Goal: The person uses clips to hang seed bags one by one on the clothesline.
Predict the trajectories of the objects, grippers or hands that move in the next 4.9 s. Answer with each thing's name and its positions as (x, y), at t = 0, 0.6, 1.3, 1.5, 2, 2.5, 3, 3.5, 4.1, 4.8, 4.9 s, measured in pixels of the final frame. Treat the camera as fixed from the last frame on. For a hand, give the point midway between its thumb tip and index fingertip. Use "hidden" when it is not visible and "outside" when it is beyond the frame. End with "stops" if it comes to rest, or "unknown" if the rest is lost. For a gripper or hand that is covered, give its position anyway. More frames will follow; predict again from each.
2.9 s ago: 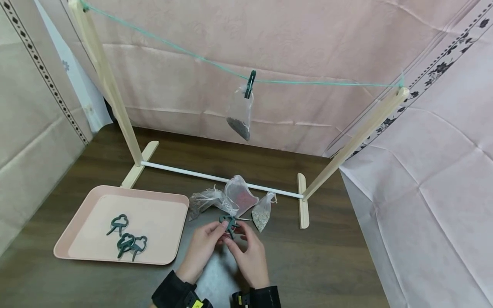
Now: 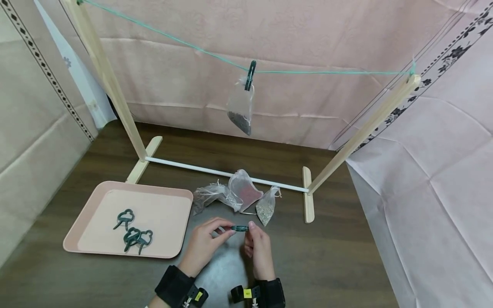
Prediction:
dark green plastic clip: (240, 228) (241, 228) (240, 229) (239, 229) (239, 230) (238, 229) (238, 229) (239, 227) (247, 226) stops
left hand: (233, 228) (233, 230) (232, 230) (231, 229) (230, 230) (230, 231) (230, 229) (227, 225) (220, 208) (216, 189) (216, 189)
right hand: (249, 232) (249, 232) (249, 232) (249, 233) (248, 233) (248, 233) (248, 233) (250, 233) (257, 233) stops

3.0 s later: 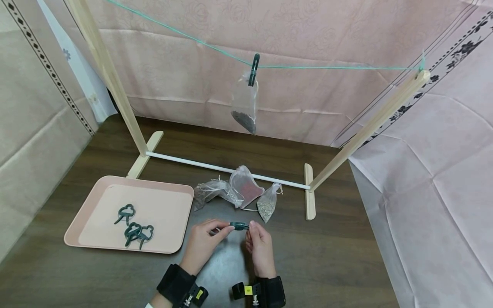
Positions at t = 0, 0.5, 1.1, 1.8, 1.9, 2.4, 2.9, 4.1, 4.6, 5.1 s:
dark green plastic clip: (239, 226) (240, 225) (248, 223) (251, 224) (251, 225) (252, 225) (252, 225) (258, 212) (269, 190) (270, 159)
mesh bag of brown seeds: (203, 193) (203, 193) (203, 193) (203, 193) (203, 193) (230, 190) (230, 192) (210, 209) (187, 204) (158, 182)
left hand: (231, 226) (228, 222) (221, 205) (218, 186) (217, 185) (217, 187) (216, 189) (208, 181) (204, 171) (203, 152)
right hand: (249, 230) (251, 230) (258, 230) (261, 231) (262, 232) (262, 232) (262, 232) (265, 221) (276, 198) (279, 168)

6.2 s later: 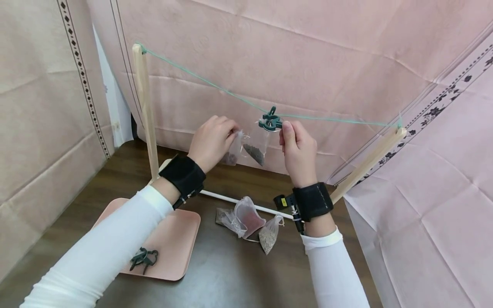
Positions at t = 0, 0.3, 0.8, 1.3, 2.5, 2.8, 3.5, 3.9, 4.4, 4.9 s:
dark green plastic clip: (270, 123) (265, 113) (261, 103) (261, 106) (253, 109) (249, 114) stops
mesh bag of brown seeds: (233, 151) (235, 143) (233, 132) (237, 133) (234, 131) (234, 136) (234, 133) (235, 137) (241, 139) (241, 139)
left hand: (237, 132) (241, 123) (245, 109) (247, 111) (246, 111) (243, 116) (242, 115) (243, 116) (243, 119) (242, 121)
right hand: (281, 130) (276, 117) (271, 105) (271, 108) (258, 111) (254, 115) (251, 124) (252, 123) (249, 118) (255, 117)

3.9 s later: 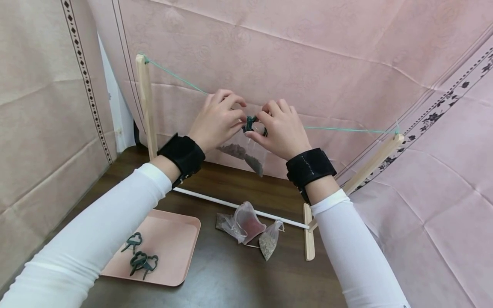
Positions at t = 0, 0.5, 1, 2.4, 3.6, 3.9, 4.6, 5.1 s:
left hand: (243, 123) (243, 126) (242, 128) (240, 162) (217, 199) (214, 205) (198, 215) (186, 223)
right hand: (252, 129) (249, 125) (254, 124) (278, 190) (273, 234) (279, 236) (280, 244) (274, 245)

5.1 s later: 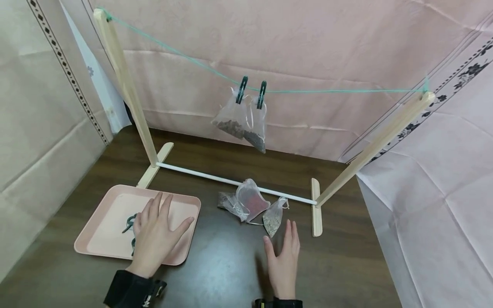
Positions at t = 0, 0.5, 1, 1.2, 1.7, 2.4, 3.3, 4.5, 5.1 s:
dark green plastic clip: (131, 222) (131, 222) (131, 222) (131, 222) (131, 222) (139, 220) (137, 221) (169, 206) (198, 215)
left hand: (179, 208) (161, 214) (139, 214) (136, 216) (135, 217) (135, 222) (135, 222) (170, 206) (198, 214)

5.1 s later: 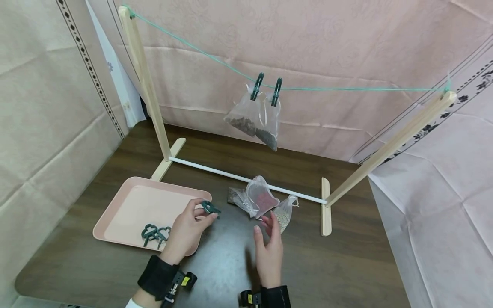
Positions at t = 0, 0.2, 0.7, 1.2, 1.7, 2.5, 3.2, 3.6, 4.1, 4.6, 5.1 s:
dark green plastic clip: (209, 208) (216, 210) (232, 217) (233, 219) (233, 218) (240, 221) (249, 228) (251, 230) (249, 228) stops
left hand: (208, 208) (215, 210) (230, 218) (231, 218) (233, 218) (239, 222) (244, 229) (244, 231) (242, 229) stops
right hand: (261, 218) (258, 216) (245, 216) (237, 219) (239, 218) (249, 218) (262, 216) (263, 216) (262, 216) (261, 217) (255, 225)

